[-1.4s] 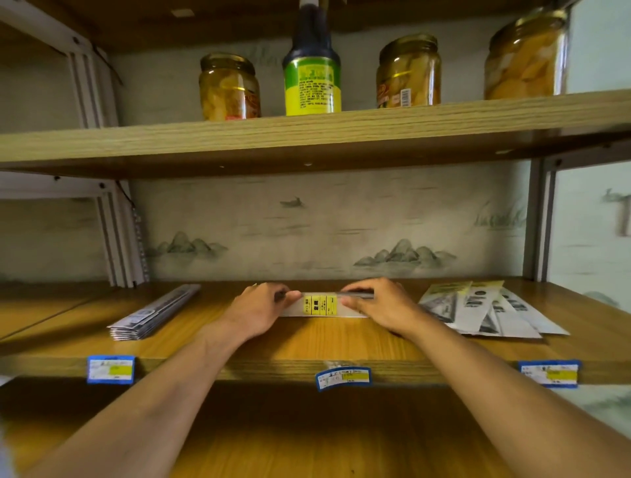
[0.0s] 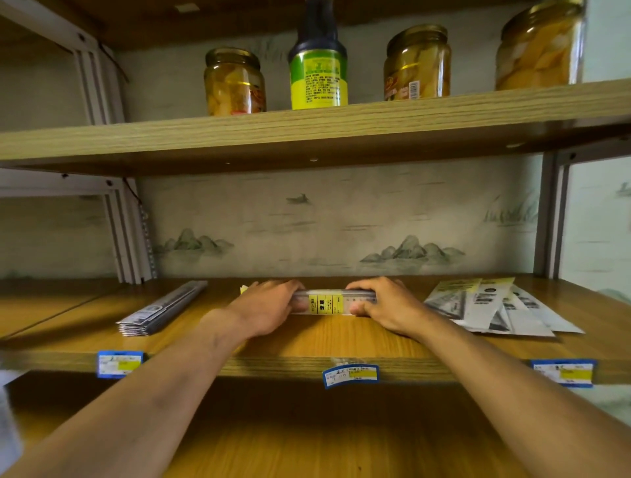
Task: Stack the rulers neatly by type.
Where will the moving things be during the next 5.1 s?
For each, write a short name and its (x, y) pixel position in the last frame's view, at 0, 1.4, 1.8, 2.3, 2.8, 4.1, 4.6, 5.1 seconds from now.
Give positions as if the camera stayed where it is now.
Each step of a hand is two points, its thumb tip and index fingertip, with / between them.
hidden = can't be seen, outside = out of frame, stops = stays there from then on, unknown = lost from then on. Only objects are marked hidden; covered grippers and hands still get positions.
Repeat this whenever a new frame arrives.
stack of packaged straight rulers: (315, 303) (319, 302) (313, 304) (316, 243) (332, 244) (311, 303) stops
left hand: (306, 302)/(305, 292) (302, 303)/(297, 290) (300, 305)/(294, 288) (316, 256)/(297, 239) (332, 256)/(332, 236) (321, 263)/(317, 264) (453, 291)/(427, 298) (456, 298)/(435, 285)
right hand: (349, 306)/(342, 284) (352, 300)/(340, 285) (332, 310)/(331, 281) (325, 271)/(325, 257) (321, 271)/(328, 254) (337, 277)/(347, 270) (493, 288)/(492, 283) (474, 299)/(490, 285)

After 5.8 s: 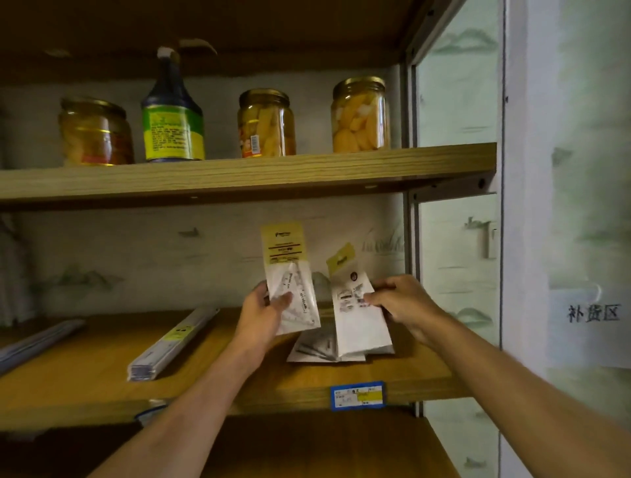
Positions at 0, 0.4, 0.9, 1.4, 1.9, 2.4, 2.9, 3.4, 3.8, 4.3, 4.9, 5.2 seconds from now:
bunch of yellow-topped set square packets: (290, 279) (315, 276) (281, 280) (276, 291) (283, 290) (288, 289) (274, 293) (278, 294) (275, 295) (288, 293) (274, 293) (275, 294)
yellow-topped set square packet: (356, 302) (323, 286) hidden hidden hidden hidden hidden hidden hidden hidden hidden hidden
yellow-topped set square packet: (317, 344) (317, 344) (317, 344) (346, 331) (314, 279) (290, 287) hidden hidden hidden hidden hidden hidden
yellow-topped set square packet: hidden hidden hidden hidden (341, 345) (341, 345) (342, 337) (353, 333) (347, 282) (288, 292) hidden hidden
left hand: (291, 292)/(282, 277) (327, 285)/(326, 269) (279, 299)/(284, 281) (270, 308)/(272, 289) (287, 307)/(294, 293) (291, 311)/(289, 284) (278, 313)/(272, 292) (279, 315)/(276, 296) (279, 316)/(278, 298) (288, 301)/(289, 292) (276, 308)/(268, 290) (277, 310)/(272, 292)
right hand: (362, 296)/(362, 287) (317, 271)/(321, 260) (321, 281)/(320, 273) (341, 331)/(359, 311) (321, 280)/(322, 270) (287, 288)/(307, 277) (321, 343)/(336, 330) (349, 319)/(354, 321) (363, 277)/(363, 262) (301, 298)/(307, 290) (314, 341)/(331, 327) (328, 340)/(334, 318)

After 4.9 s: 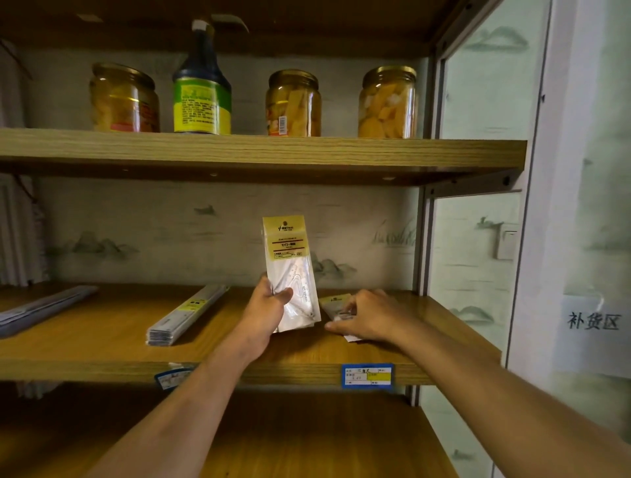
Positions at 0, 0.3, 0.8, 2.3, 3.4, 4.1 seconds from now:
yellow-topped set square packet: (347, 315) (356, 315) (363, 272) hidden hidden hidden
yellow-topped set square packet: hidden hidden (357, 321) (357, 298) (301, 274) (299, 276)
yellow-topped set square packet: hidden hidden (388, 322) (388, 322) (388, 322) (380, 297)
left hand: (291, 288)/(283, 271) (292, 290)/(287, 272) (292, 291)/(290, 277) (295, 293)/(289, 274) (304, 294)/(302, 270) (305, 296)/(299, 270)
right hand: (326, 322)/(342, 312) (339, 323)/(345, 303) (376, 261)/(371, 264) (356, 304)/(362, 300) (338, 281)/(346, 276) (382, 304)/(383, 300)

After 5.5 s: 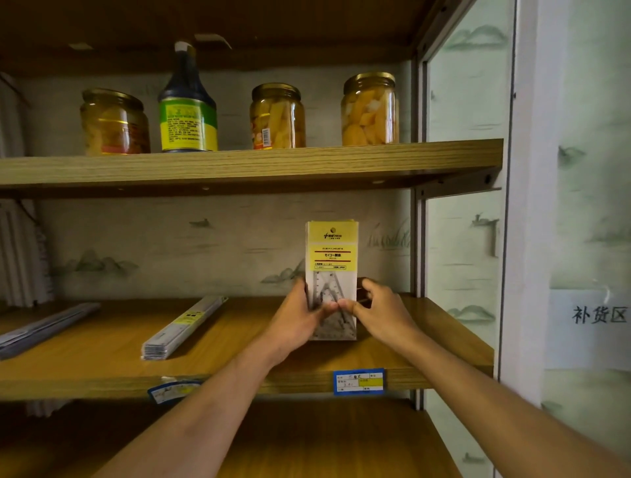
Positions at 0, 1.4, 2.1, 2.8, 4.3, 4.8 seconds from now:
bunch of yellow-topped set square packets: (331, 281) (344, 279) (337, 277) (328, 306) (326, 309) (319, 308)
left hand: (341, 299)/(329, 271) (349, 305)/(342, 277) (343, 303)/(346, 283) (313, 288)/(296, 246) (337, 315)/(339, 296) (333, 309)/(335, 295)
right hand: (339, 297)/(347, 280) (347, 300)/(352, 286) (340, 303)/(356, 284) (353, 305)/(349, 276) (355, 306)/(358, 288) (341, 306)/(343, 261)

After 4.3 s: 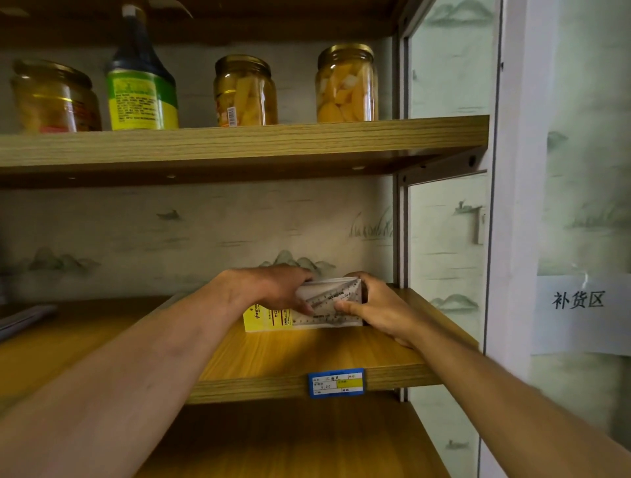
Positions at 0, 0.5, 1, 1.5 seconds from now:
bunch of yellow-topped set square packets: (304, 305) (296, 304) (315, 287) (330, 295)
left hand: (315, 312)/(318, 291) (310, 305)/(313, 290) (318, 283)/(322, 241) (321, 296)/(319, 285)
right hand: (335, 301)/(338, 282) (319, 302)/(321, 253) (326, 287)/(326, 255) (328, 302)/(340, 299)

